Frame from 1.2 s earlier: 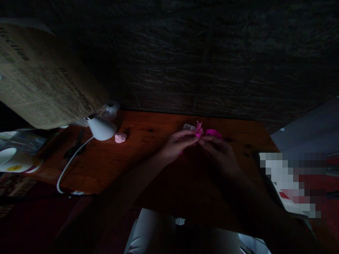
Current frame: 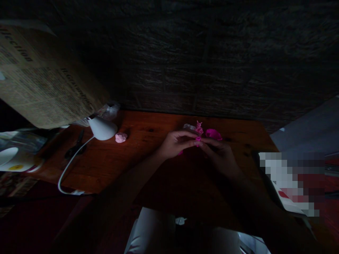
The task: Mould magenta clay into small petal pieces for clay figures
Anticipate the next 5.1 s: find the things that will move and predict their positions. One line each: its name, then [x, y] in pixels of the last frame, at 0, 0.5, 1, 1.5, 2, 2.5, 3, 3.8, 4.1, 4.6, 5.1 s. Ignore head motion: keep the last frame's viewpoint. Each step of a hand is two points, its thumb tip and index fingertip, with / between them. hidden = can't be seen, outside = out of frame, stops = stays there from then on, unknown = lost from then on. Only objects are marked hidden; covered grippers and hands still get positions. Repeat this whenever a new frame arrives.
left hand: [201, 144]/[199, 139] [201, 149]/[199, 140] [201, 147]/[198, 141] [199, 141]/[200, 139] [200, 144]/[201, 142] [201, 146]/[202, 142] [199, 143]/[199, 139] [199, 138]/[200, 136] stops

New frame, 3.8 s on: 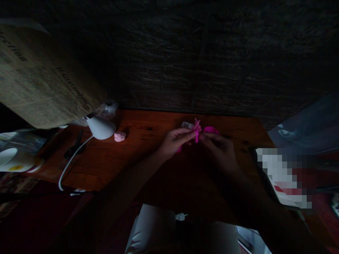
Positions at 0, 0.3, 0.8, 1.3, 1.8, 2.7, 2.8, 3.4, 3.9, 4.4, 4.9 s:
rolled magenta clay petal: [197, 136] [197, 135] [197, 134] [196, 134] [196, 134] [194, 134] [194, 134] [191, 151] [188, 154] stops
magenta clay lump: [179, 150] [179, 150] [179, 150] [179, 150] [179, 150] [179, 150] [179, 150] [181, 144] [190, 137] [194, 138] [194, 137]
left hand: [197, 135]/[198, 134] [198, 136]/[197, 134] [199, 136]/[197, 134] [198, 137]/[197, 133] [196, 135]/[198, 134] [197, 140]/[199, 132] [196, 140]/[197, 130] [180, 151]/[183, 144] [190, 146]/[189, 136] [195, 145]/[193, 136] [193, 142]/[192, 128]
right hand: [199, 138]/[197, 137] [196, 141]/[195, 137] [197, 141]/[195, 137] [197, 141]/[195, 137] [197, 139]/[195, 141] [194, 143]/[193, 145] [194, 143]/[193, 144] [192, 158]/[194, 158] [196, 141]/[194, 140] [195, 142]/[191, 139] [204, 137]/[201, 134]

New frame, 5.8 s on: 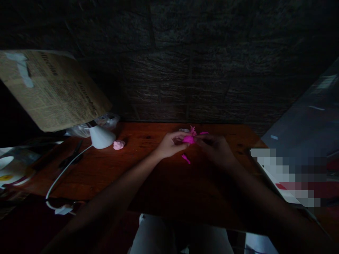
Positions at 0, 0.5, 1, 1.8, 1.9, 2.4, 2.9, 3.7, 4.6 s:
magenta clay lump: [189, 140] [190, 145] [185, 141] [187, 143] [187, 143] [184, 145] [173, 144] [171, 152] hidden
left hand: [191, 146]/[193, 138] [189, 150]/[193, 143] [188, 142]/[189, 137] [190, 145]/[189, 139] [190, 146]/[188, 140] [189, 147]/[188, 141] [179, 148]/[180, 145] [171, 142]/[174, 143] [193, 157]/[192, 149]
right hand: [195, 140]/[191, 140] [194, 144]/[193, 148] [192, 143]/[192, 143] [194, 140]/[196, 141] [193, 141]/[195, 141] [188, 145]/[187, 145] [196, 141]/[195, 138] [190, 152]/[190, 145] [185, 152]/[187, 152]

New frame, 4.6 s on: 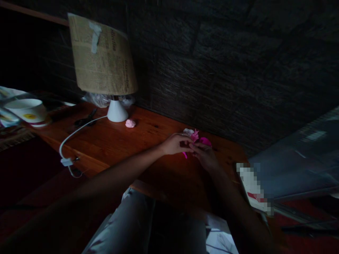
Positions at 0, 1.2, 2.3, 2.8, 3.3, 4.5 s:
left hand: [193, 151]/[194, 146] [192, 146]/[193, 145] [194, 149]/[199, 142] [193, 146]/[197, 140] [194, 147]/[198, 141] [191, 145]/[194, 142]
right hand: [190, 145]/[189, 147] [192, 144]/[190, 145] [194, 141]/[192, 145] [195, 140]/[193, 144] [193, 140]/[191, 145] [193, 143]/[193, 143]

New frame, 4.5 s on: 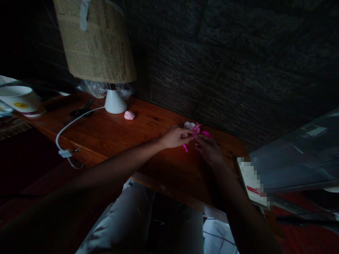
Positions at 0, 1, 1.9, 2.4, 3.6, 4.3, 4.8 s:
left hand: [193, 138]/[196, 135] [192, 136]/[195, 132] [197, 134]/[195, 135] [197, 135]/[193, 137] [198, 133]/[196, 137] [198, 138]/[196, 137] [197, 134]/[194, 136]

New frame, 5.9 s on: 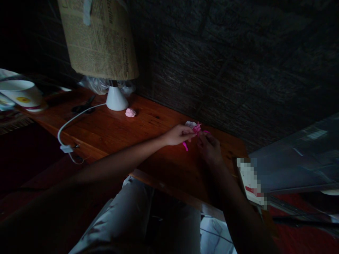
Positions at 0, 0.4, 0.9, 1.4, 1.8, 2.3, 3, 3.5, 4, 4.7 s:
rolled magenta clay petal: [185, 146] [185, 146] [185, 146] [196, 149] [207, 133] [208, 129] stops
small flat magenta clay petal: [197, 133] [200, 134] [200, 133] [201, 133] [203, 131] [205, 131] [206, 127] [203, 129] stops
left hand: [197, 137]/[194, 140] [193, 144]/[187, 143] [193, 152]/[188, 149] [194, 153]/[192, 152] [200, 144]/[196, 141] [200, 142]/[198, 137] [199, 135]/[197, 130] [197, 135]/[196, 130] [198, 136]/[194, 131] [199, 135]/[197, 130]
right hand: [199, 132]/[197, 137] [200, 132]/[199, 133] [199, 133]/[199, 130] [200, 133]/[201, 129] [205, 132]/[206, 127] [206, 133]/[207, 132] [207, 130]/[207, 129] [202, 131]/[202, 131] [201, 132]/[201, 131] [201, 131]/[199, 132]

